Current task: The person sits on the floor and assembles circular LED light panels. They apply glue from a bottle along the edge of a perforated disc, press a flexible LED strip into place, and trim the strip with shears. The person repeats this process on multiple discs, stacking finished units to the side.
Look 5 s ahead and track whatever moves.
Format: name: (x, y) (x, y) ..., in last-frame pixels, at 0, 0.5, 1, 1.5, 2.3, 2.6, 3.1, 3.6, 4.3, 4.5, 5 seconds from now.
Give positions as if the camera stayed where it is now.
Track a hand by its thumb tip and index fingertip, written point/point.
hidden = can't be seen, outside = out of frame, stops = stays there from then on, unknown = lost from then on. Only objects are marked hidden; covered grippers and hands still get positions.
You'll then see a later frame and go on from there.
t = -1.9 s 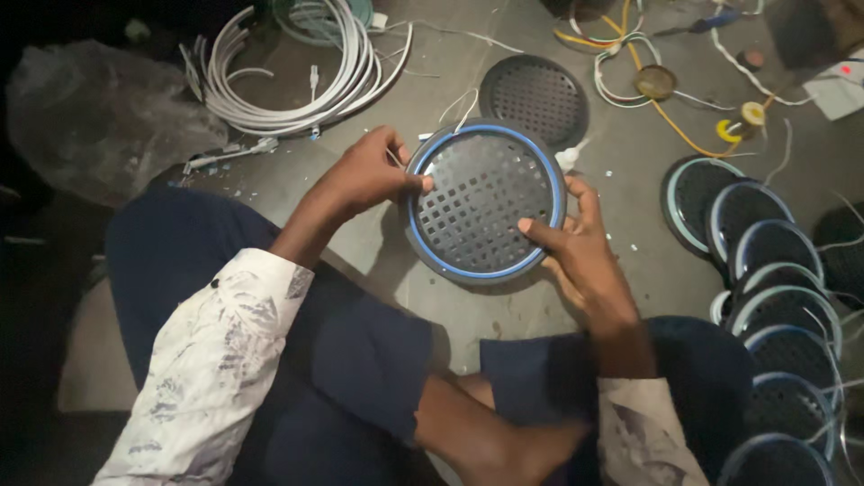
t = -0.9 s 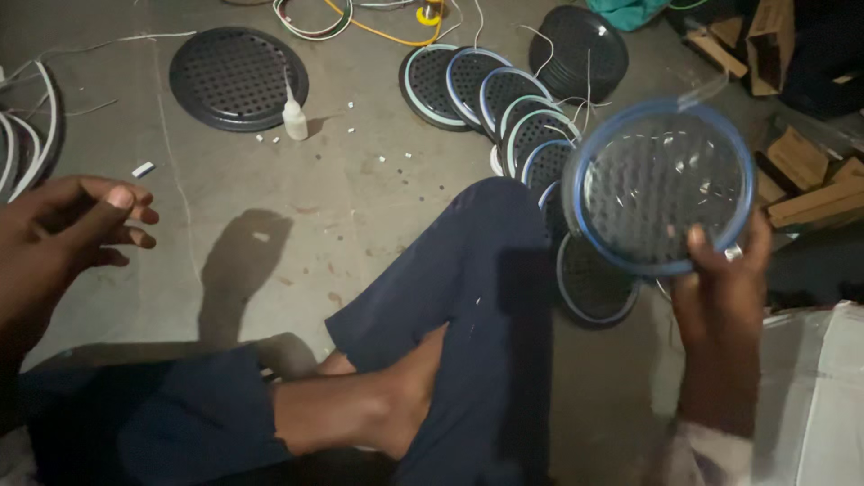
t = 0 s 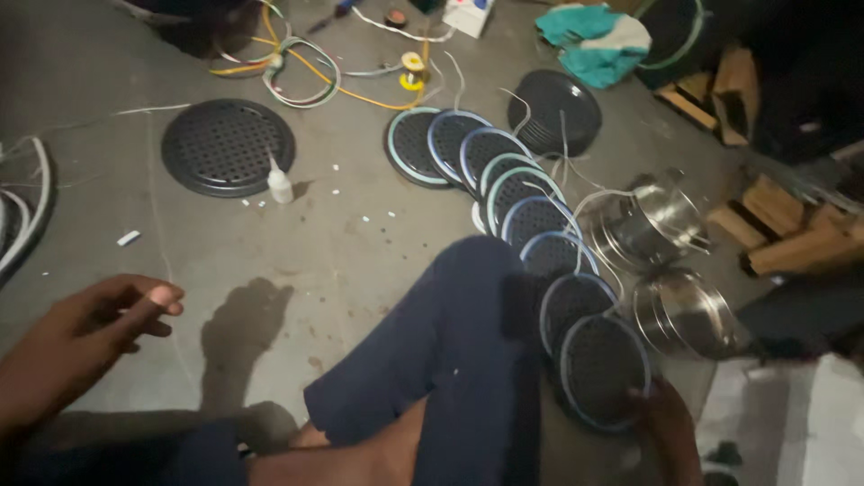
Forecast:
black perforated disc: (227, 147) (227, 147) (227, 147) (227, 147) (227, 147) (227, 147) (227, 147) (227, 147) (227, 147) (227, 147) (118, 160)
white glue bottle: (279, 184) (279, 184) (279, 184) (279, 184) (279, 184) (193, 203) (261, 181) (225, 187) stops
small round amber tin: (275, 140) (275, 140) (275, 140) (309, 131) stops
left hand: (176, 285)/(176, 303) (176, 326)/(175, 327) (165, 314)/(153, 315) (169, 304)/(156, 304) outside outside outside outside outside outside outside
right hand: (629, 395)/(650, 383) (541, 297)/(550, 280) (328, 209)/(319, 178) (337, 147)/(350, 120) (289, 210)/(295, 168) (263, 219)/(270, 192) (291, 196)/(307, 188) (222, 247)/(209, 220) (163, 285)/(169, 238) (112, 322)/(125, 262) (167, 219)/(179, 170)

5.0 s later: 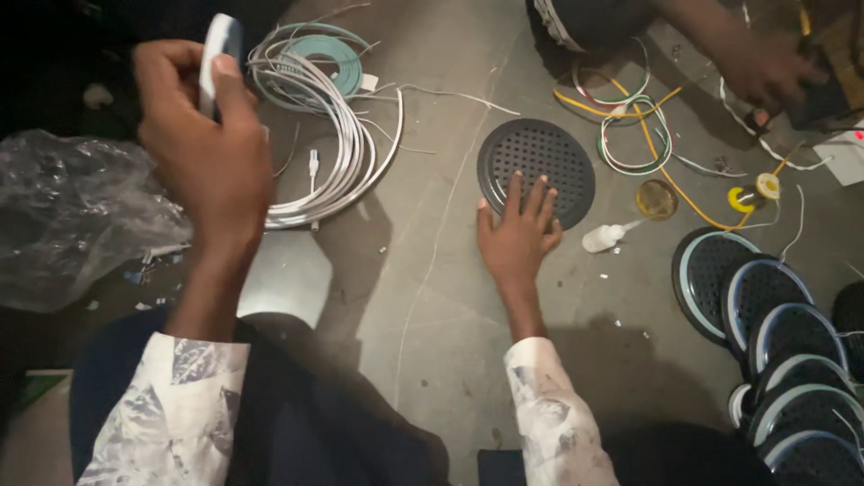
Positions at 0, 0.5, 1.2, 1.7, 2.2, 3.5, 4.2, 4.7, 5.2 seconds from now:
black perforated disc: (536, 171) (474, 259) (470, 298) stops
blue and white LED strip: (219, 54) (241, 73) (423, 261) (503, 298) (460, 241) (412, 380) (416, 408) stops
left hand: (220, 62)/(210, 66) (240, 87)/(227, 87) (478, 370)/(477, 321) (466, 321)/(474, 311) (434, 249)/(441, 268) (458, 250)/(461, 227) (445, 245)/(457, 240) (450, 250)/(470, 236) (446, 250)/(463, 240)
right hand: (479, 205)/(516, 171) (429, 310)/(455, 266) (495, 301)/(487, 294) (554, 286)/(542, 264) (558, 252)/(558, 237) (470, 330)/(485, 318) (486, 332)/(526, 305) (587, 237)/(615, 224) (601, 237)/(606, 213)

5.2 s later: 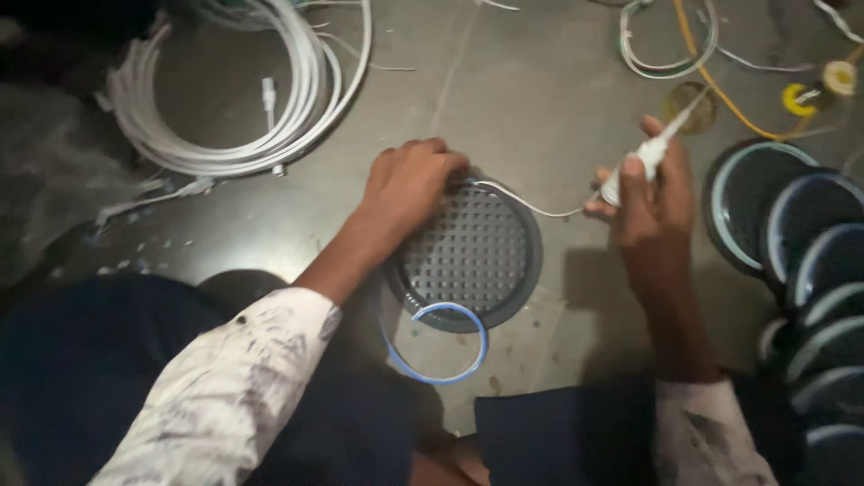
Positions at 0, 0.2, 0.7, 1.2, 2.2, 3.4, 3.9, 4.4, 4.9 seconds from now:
black perforated disc: (466, 252) (461, 254) (459, 258) (457, 260) (457, 261) (455, 260) (455, 254) (452, 256) (449, 259)
white glue bottle: (637, 165) (617, 182) (592, 189) (569, 212) (548, 214) (603, 172) (631, 158) stops
left hand: (441, 188)/(461, 175) (441, 189)/(465, 171) (437, 192)/(464, 172) (434, 194)/(461, 175) (438, 197)/(458, 178) (438, 200)/(455, 178) (434, 190)/(458, 174) (433, 206)/(457, 175) (426, 202)/(451, 176)
right hand: (634, 170)/(644, 135) (603, 188)/(630, 150) (588, 206)/(594, 175) (575, 222)/(587, 200) (564, 224)/(566, 202) (607, 186)/(624, 170) (627, 167)/(654, 156) (532, 260)/(550, 259) (461, 334)/(478, 320)

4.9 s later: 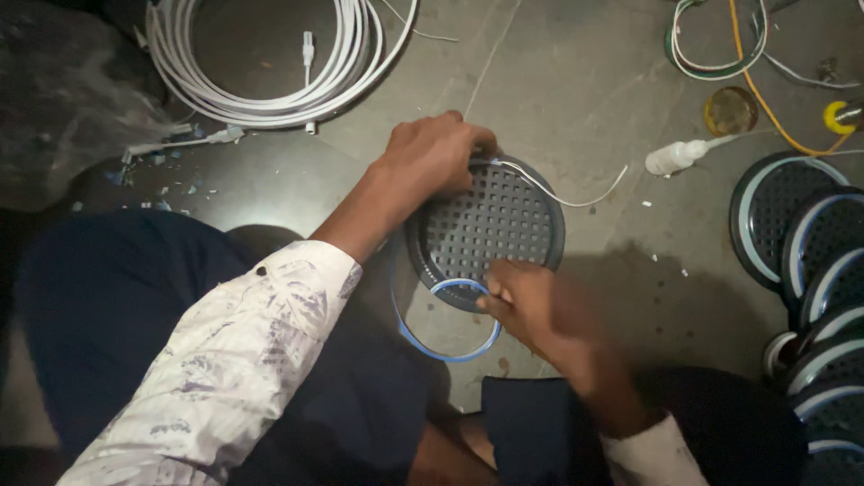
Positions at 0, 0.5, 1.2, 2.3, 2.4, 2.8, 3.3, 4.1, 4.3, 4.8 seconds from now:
black perforated disc: (485, 232) (489, 232) (493, 229) (492, 228) (489, 230) (490, 228) (506, 221) (494, 221) (495, 219) (508, 218)
blue and white LED strip: (412, 340) (462, 281) (453, 286) (445, 280) (444, 281) (444, 282) (461, 280) (455, 286) (454, 285) (459, 279)
left hand: (461, 175)/(489, 151) (459, 179)/(490, 151) (434, 204)/(496, 147) (419, 208)/(489, 151) (421, 207)/(491, 153) (420, 207)/(487, 154) (441, 198)/(450, 155) (455, 157)/(475, 142) (457, 159)/(478, 140) (461, 156)/(485, 143)
right hand: (484, 310)/(502, 299) (609, 187)/(622, 181) (471, 312)/(474, 287) (469, 307)/(449, 284) (467, 308)/(448, 284) (462, 298)/(454, 276) (569, 213)/(591, 207) (554, 235)/(561, 209) (553, 234)/(564, 215) (684, 180)/(729, 170)

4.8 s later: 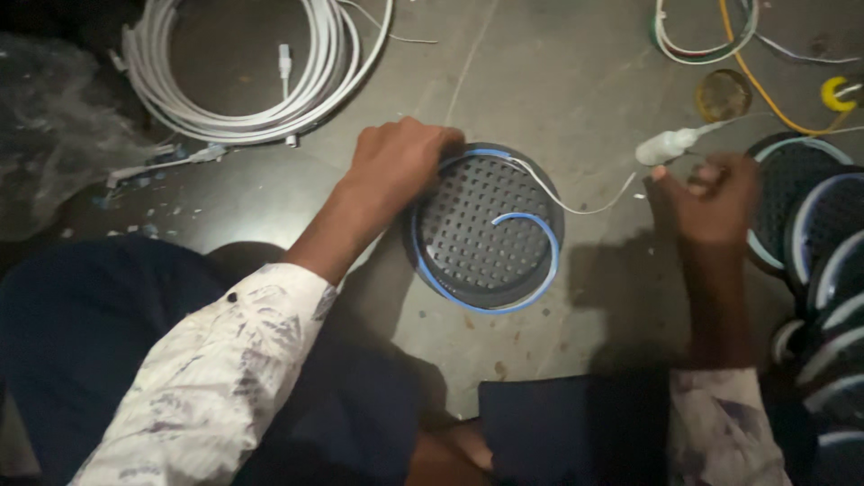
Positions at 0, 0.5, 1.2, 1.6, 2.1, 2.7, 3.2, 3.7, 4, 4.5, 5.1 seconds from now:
white glue bottle: (667, 146) (672, 134) (537, 173) (530, 171) (540, 172) (594, 168) (559, 182) (563, 187) (572, 213) (592, 186) (561, 180)
left hand: (434, 166)/(458, 151) (431, 180)/(458, 153) (424, 188)/(452, 158) (424, 185)/(453, 159) (423, 185)/(451, 162) (427, 182)/(450, 158) (442, 223)/(454, 159) (457, 193)/(469, 149) (455, 171)/(486, 142) (435, 175)/(466, 145) (440, 170)/(464, 148)
right hand: (658, 175)/(702, 162) (662, 137)/(680, 126) (559, 187)/(563, 165) (557, 184)/(557, 163) (571, 186)/(573, 163) (610, 189)/(619, 163) (554, 192)/(578, 177) (558, 190)/(580, 182) (564, 211)/(593, 210) (590, 193)/(610, 173) (572, 195)/(584, 174)

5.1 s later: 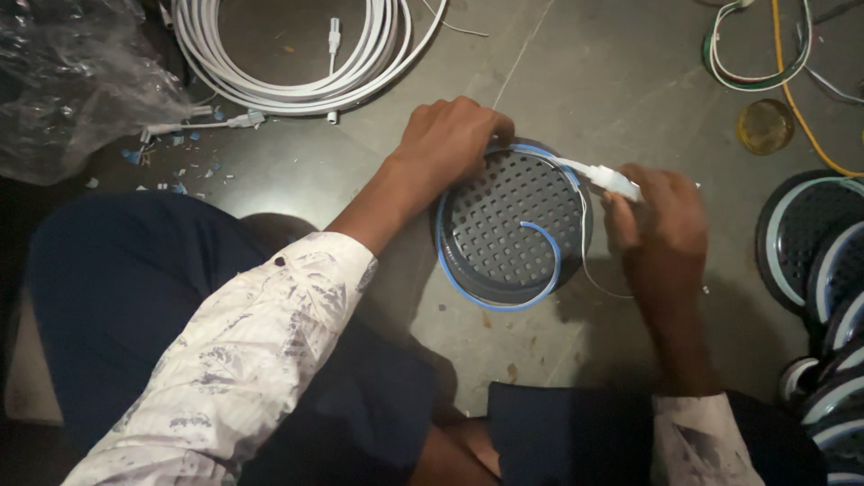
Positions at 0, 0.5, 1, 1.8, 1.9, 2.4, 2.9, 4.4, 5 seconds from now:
blue and white LED strip: (451, 278) (449, 276) (450, 276) (449, 272) (449, 266) (447, 255) (440, 255) (443, 262) (443, 264)
white glue bottle: (614, 181) (597, 162) (598, 162) (638, 172) (624, 177) (609, 198) (636, 192) (592, 154) (629, 168)
left hand: (476, 159)/(503, 139) (473, 163)/(497, 138) (472, 161)/(496, 139) (473, 164)/(502, 138) (485, 165)/(503, 132) (485, 138)/(462, 136) (466, 147)/(495, 132) (474, 160)/(486, 138) (474, 159)/(486, 137)
right hand: (611, 198)/(628, 178) (599, 181)/(608, 159) (604, 184)/(611, 161) (628, 182)/(646, 170) (615, 183)/(635, 174) (598, 200)/(622, 192) (626, 197)/(644, 193) (598, 180)/(604, 155) (626, 185)/(639, 165)

